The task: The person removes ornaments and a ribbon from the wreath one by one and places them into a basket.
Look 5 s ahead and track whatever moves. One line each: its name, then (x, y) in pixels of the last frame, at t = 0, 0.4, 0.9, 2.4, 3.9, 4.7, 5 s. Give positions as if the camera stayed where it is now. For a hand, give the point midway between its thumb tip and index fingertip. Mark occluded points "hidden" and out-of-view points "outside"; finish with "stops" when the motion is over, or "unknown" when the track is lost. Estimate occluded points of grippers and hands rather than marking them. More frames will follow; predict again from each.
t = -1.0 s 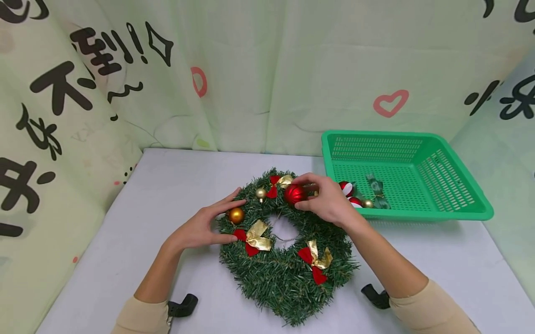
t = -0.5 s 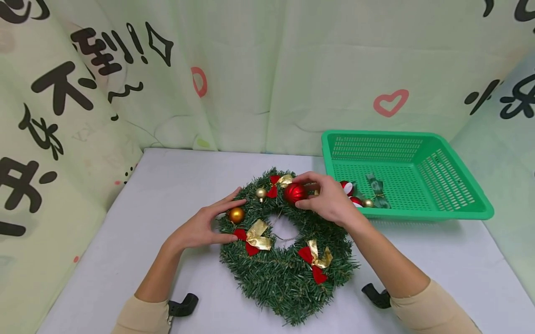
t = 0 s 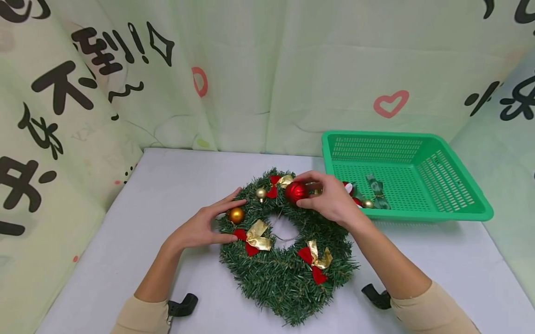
red striped ball ornament: (296, 192) (298, 190) (301, 187) (312, 176) (337, 169) (353, 174) (359, 177)
right hand: (302, 192) (304, 190) (307, 187) (319, 176) (344, 165) (358, 171) (363, 173)

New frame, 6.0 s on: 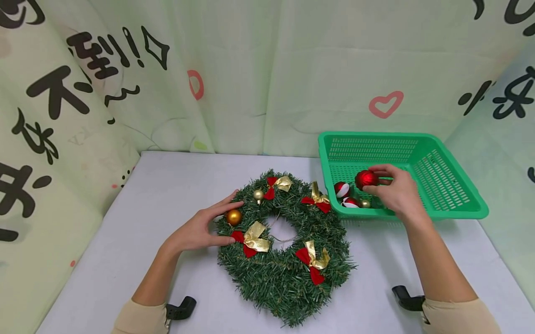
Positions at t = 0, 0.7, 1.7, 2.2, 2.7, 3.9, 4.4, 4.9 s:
right hand: (370, 178) (374, 180) (370, 177) (362, 174) (351, 171) (315, 174) (299, 176) (283, 180)

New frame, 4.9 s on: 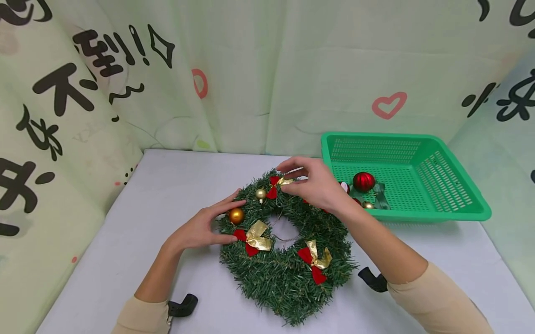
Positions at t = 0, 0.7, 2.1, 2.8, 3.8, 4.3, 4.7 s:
small pale gold ball ornament: (261, 193) (261, 193) (262, 195) (262, 194) (266, 188) (270, 186) (276, 184)
right hand: (286, 179) (272, 188) (267, 197) (266, 196) (269, 191) (274, 189) (280, 186)

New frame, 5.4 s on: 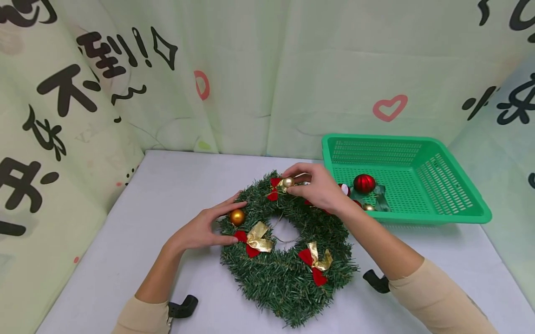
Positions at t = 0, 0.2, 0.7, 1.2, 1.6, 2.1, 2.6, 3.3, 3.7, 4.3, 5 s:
small pale gold ball ornament: (288, 182) (292, 180) (304, 176) (317, 176) (329, 174) (346, 173) (363, 174) (370, 178) (373, 180) (369, 186) (360, 200)
right hand: (292, 183) (296, 182) (307, 179) (319, 178) (331, 176) (346, 174) (363, 174) (371, 178) stops

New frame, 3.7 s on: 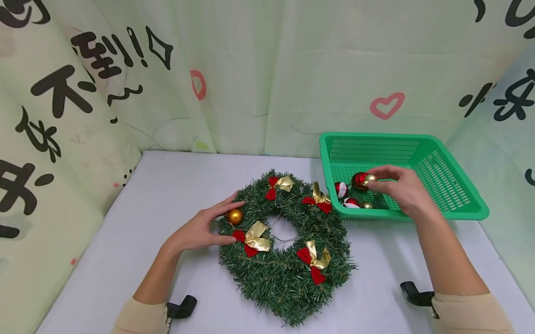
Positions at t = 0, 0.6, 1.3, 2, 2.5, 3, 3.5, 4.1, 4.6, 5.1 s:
small pale gold ball ornament: (370, 178) (367, 184) (358, 198) stops
right hand: (370, 178) (371, 179) (372, 178) (373, 176) (368, 174) (360, 172) (351, 171) (333, 174) (316, 178) (303, 182)

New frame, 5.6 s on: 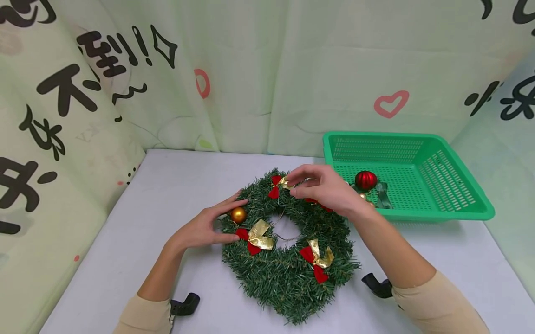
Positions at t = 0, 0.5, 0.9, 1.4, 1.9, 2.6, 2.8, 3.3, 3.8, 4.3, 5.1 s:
right hand: (295, 186) (281, 193) (268, 203) (260, 209) (255, 210) (250, 214) stops

